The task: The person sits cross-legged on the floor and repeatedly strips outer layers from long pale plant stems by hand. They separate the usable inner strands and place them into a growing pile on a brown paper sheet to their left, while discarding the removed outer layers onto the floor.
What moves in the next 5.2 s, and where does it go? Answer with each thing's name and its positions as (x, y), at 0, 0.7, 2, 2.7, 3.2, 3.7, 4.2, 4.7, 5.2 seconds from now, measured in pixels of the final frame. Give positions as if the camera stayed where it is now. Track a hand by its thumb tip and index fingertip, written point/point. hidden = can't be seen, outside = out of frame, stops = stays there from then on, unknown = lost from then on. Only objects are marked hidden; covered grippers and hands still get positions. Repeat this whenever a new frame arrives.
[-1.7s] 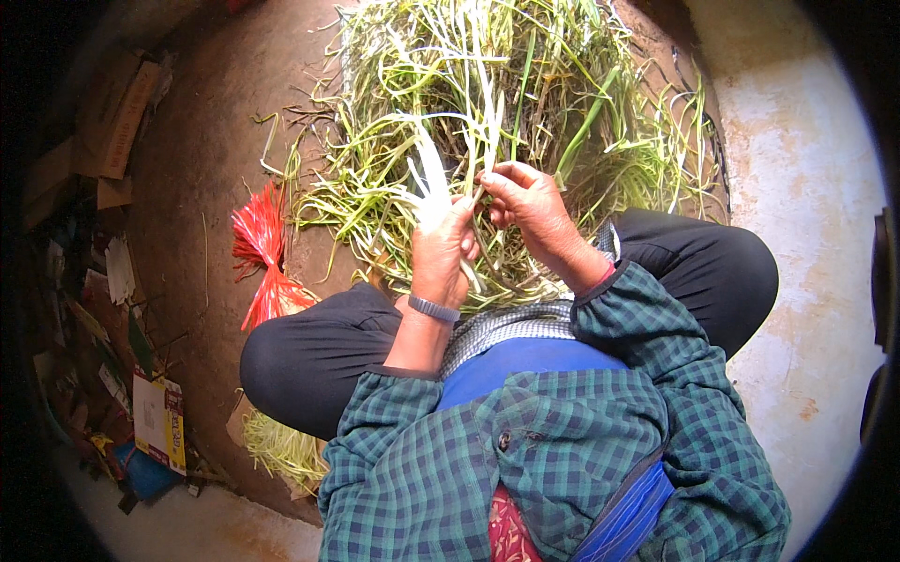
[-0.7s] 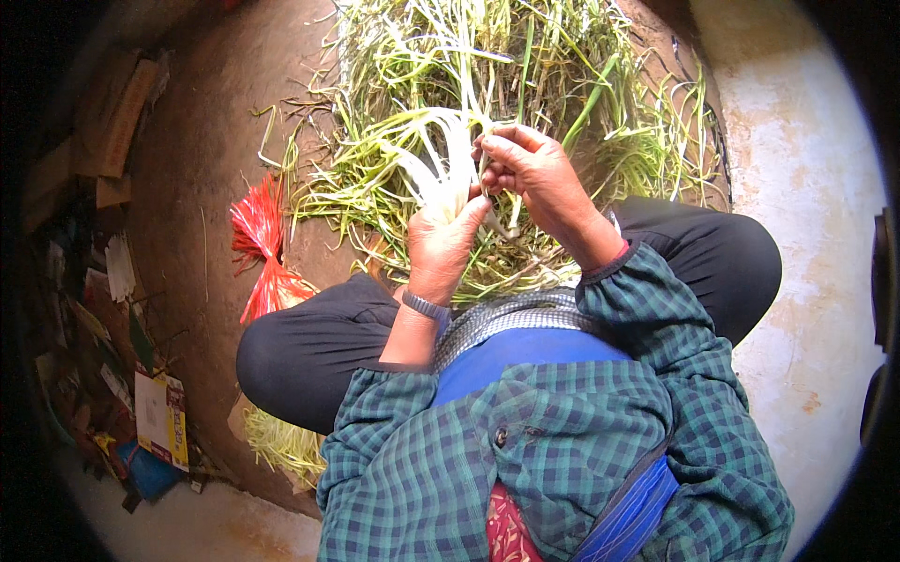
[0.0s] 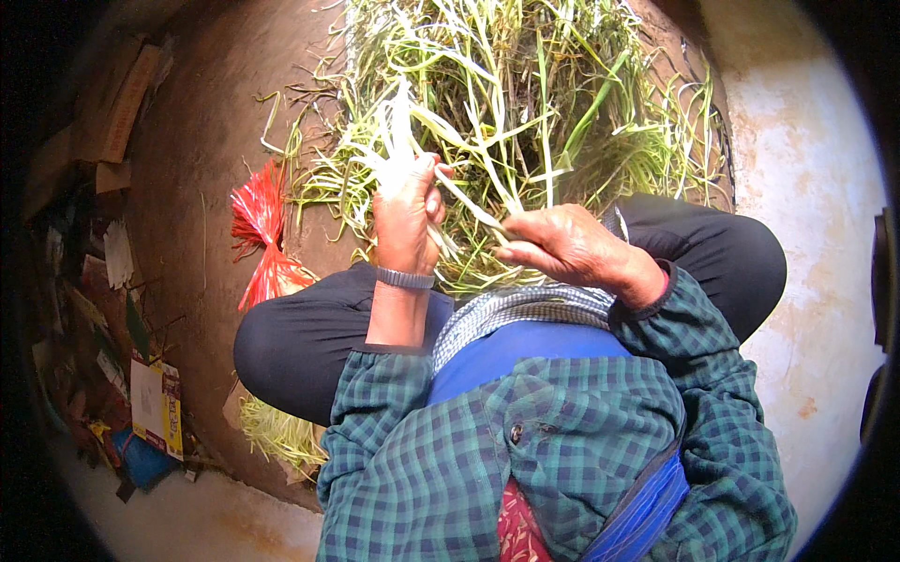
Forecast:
bunch of peeled white stems: (398, 148) (397, 152) (116, 257) (417, 246) (408, 242) (385, 232) (383, 208) (438, 151) (433, 158)
long pale green stem: hidden hidden hidden hidden (497, 79) (494, 75) (501, 131) (479, 136) (468, 137)
left hand: (422, 160)/(428, 156) (424, 169)/(432, 163) (111, 289)/(124, 255) (450, 268)/(464, 266) (447, 260)/(457, 245) (422, 244)/(432, 232) (418, 214)/(429, 209) (472, 160)/(469, 153) (470, 164)/(465, 155)
right hand: (505, 259)/(524, 246) (554, 266)/(549, 246) (537, 206)/(540, 192) (514, 168)/(513, 168) (492, 117)/(505, 116) (504, 89)/(503, 90) (505, 182)/(497, 176) (494, 231)/(490, 222) (485, 122)/(478, 116)

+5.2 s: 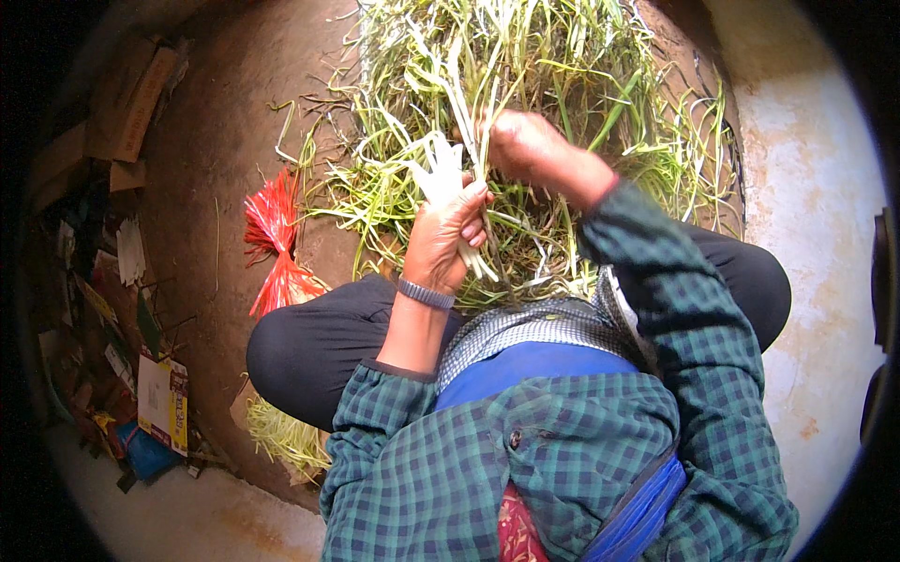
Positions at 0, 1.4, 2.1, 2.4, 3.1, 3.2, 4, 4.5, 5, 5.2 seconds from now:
bunch of peeled white stems: (443, 180) (409, 180) (452, 184) (451, 185) (458, 188) (457, 188) (458, 190) (442, 188) (430, 178) (399, 175)
long pale green stem: (478, 157) (450, 180) (493, 160) (492, 162) (499, 168) (498, 169) (509, 165) (506, 167) (586, 114) (591, 105)
left hand: (479, 187)/(474, 176) (450, 180)/(442, 173) (491, 197)/(488, 193) (491, 198)/(487, 193) (493, 201)/(494, 198) (494, 200)/(494, 198) (497, 201)/(493, 192) (484, 195)/(482, 189) (467, 193)/(461, 192) (433, 183)/(431, 183)
right hand: (495, 141)/(489, 135) (510, 246)/(504, 243) (497, 182)/(494, 184) (508, 164)/(516, 169) (504, 178)/(508, 180) (505, 178)/(507, 180) (507, 173)/(503, 174) (502, 185)/(497, 176) (590, 109)/(573, 92) (591, 110)/(576, 97)

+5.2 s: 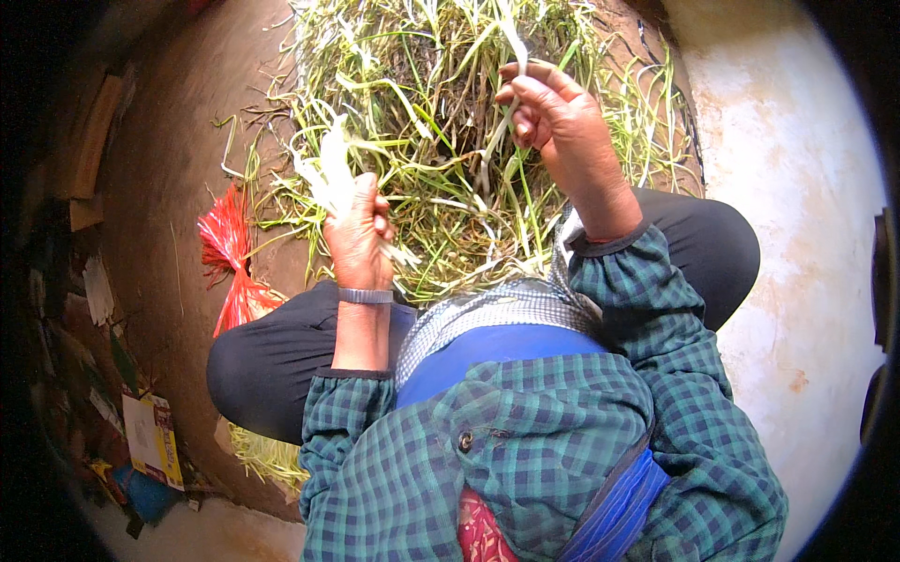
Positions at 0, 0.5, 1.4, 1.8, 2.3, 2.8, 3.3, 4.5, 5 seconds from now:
bunch of peeled white stems: (333, 176) (398, 181) (409, 190) (372, 177) (294, 184) (337, 199) (429, 240) (198, 248) (223, 247)
long pale green stem: (520, 77) (432, 132) (440, 164) (399, 180) (354, 204) (392, 224) hidden hidden hidden
long pale green stem: hidden hidden hidden hidden hidden hidden hidden (382, 124) (386, 149)
left hand: (368, 179)/(367, 179) (438, 192)/(442, 185) (449, 207)/(449, 203) (404, 187)/(413, 189) (323, 178)/(331, 177) (365, 197)/(377, 186) (466, 271)/(472, 262) (216, 250)/(243, 233) (243, 244)/(267, 231)
right hand: (520, 82)/(505, 72) (435, 144)/(425, 142) (454, 98)/(452, 101) (436, 229)/(440, 239) (529, 276)/(531, 274) (455, 292)/(455, 287) (486, 275)/(485, 262) (426, 193)/(414, 179) (433, 203)/(443, 191)

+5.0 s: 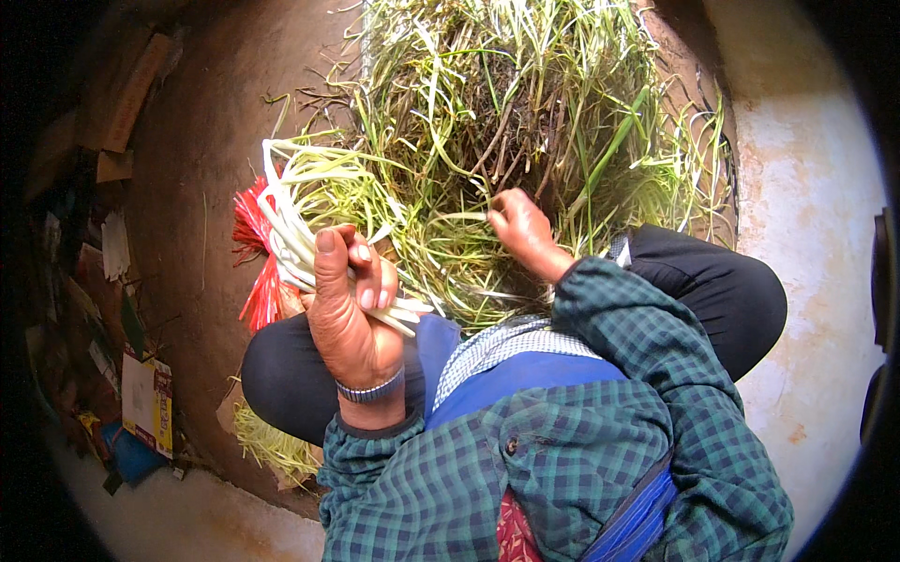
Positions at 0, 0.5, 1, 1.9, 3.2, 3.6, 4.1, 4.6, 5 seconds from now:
bunch of peeled white stems: (291, 239) (288, 236) (273, 250) (375, 201) (409, 194) (383, 177) (435, 194) (429, 188) (414, 189)
long pale green stem: (450, 157) (418, 171) (448, 163) (462, 162) (440, 186) (438, 210) (464, 181) (475, 182) (484, 168)
left hand: (316, 239)/(345, 230) (317, 239)/(346, 230) (302, 247)/(326, 235) (408, 202)/(410, 193) (440, 197)/(440, 194) (415, 186)/(412, 182) (473, 208)/(470, 202) (460, 200)/(458, 192) (448, 201)/(451, 198)
right hand: (488, 220)/(500, 209) (445, 237)/(440, 222) (491, 209)/(484, 204) (495, 241)/(489, 238) (475, 196)/(470, 201) (553, 300)/(551, 292) (463, 190)/(464, 189) (477, 203)/(471, 206) (483, 185)/(475, 184)

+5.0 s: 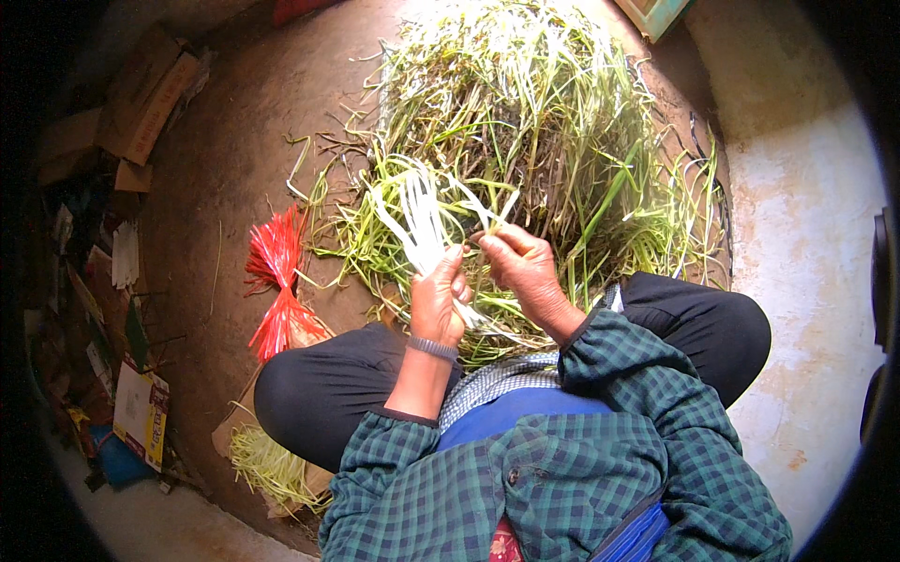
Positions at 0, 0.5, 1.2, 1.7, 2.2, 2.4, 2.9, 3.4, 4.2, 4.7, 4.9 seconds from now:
bunch of peeled white stems: (425, 239) (377, 236) (440, 233) (354, 229) (397, 225) (380, 226) (219, 296) (195, 321) (223, 306) (251, 281) (305, 271)
long pale green stem: (488, 222) (633, 185) (469, 180) (410, 256) hidden hidden hidden hidden hidden hidden hidden
tangle of stripped green leaves: (499, 320) (499, 320) (499, 320) (499, 320) (499, 320) (499, 320) (499, 320) (439, 320) (443, 320) (500, 309) (500, 309)
left hand: (455, 251)/(458, 249) (411, 251)/(411, 252) (470, 245)/(477, 240) (386, 231)/(394, 228) (427, 235)/(434, 230) (398, 236)/(403, 222) (236, 297)/(236, 267) (208, 328)/(206, 293) (232, 324)/(235, 284) (265, 301)/(275, 265) (321, 281)/(329, 252)
right hand: (487, 238)/(479, 237) (671, 152)/(654, 146) (505, 188)/(489, 187) (561, 352)/(564, 350) (474, 293)/(475, 269) (557, 218)/(553, 213) (653, 179)/(659, 163) (476, 328)/(470, 313) (477, 368)/(467, 335) (523, 222)/(533, 218) (566, 179)/(581, 180)

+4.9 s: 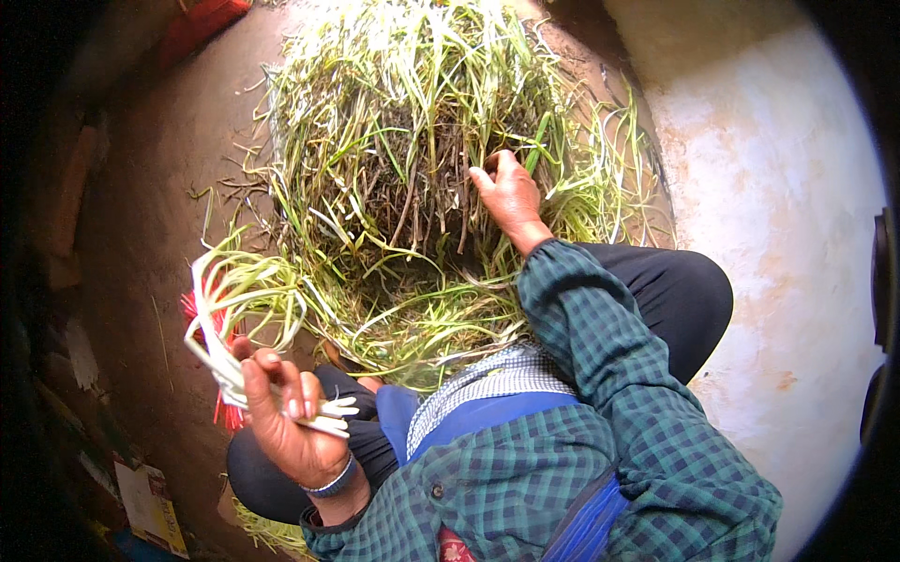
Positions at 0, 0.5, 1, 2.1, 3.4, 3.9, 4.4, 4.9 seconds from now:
bunch of peeled white stems: (225, 365) (277, 317) (376, 276) (361, 276) (391, 281) (352, 277) (366, 299) (426, 323)
long pale green stem: (485, 133) (443, 212) (415, 229) (396, 226) (421, 220) (374, 256) (389, 256) (445, 261)
left hand: (243, 371)/(241, 336) (312, 318)/(307, 293) (413, 283)/(409, 269) (401, 278)/(396, 269) (428, 288)/(426, 275) (383, 281)/(387, 277) (402, 311)/(407, 304) (457, 353)/(460, 342)
right hand: (476, 170)/(492, 167) (439, 257)/(448, 261) (431, 316)/(440, 308) (466, 300)/(466, 293) (443, 183)/(426, 187) (486, 356)/(485, 350) (436, 245)/(431, 229) (519, 169)/(512, 169)

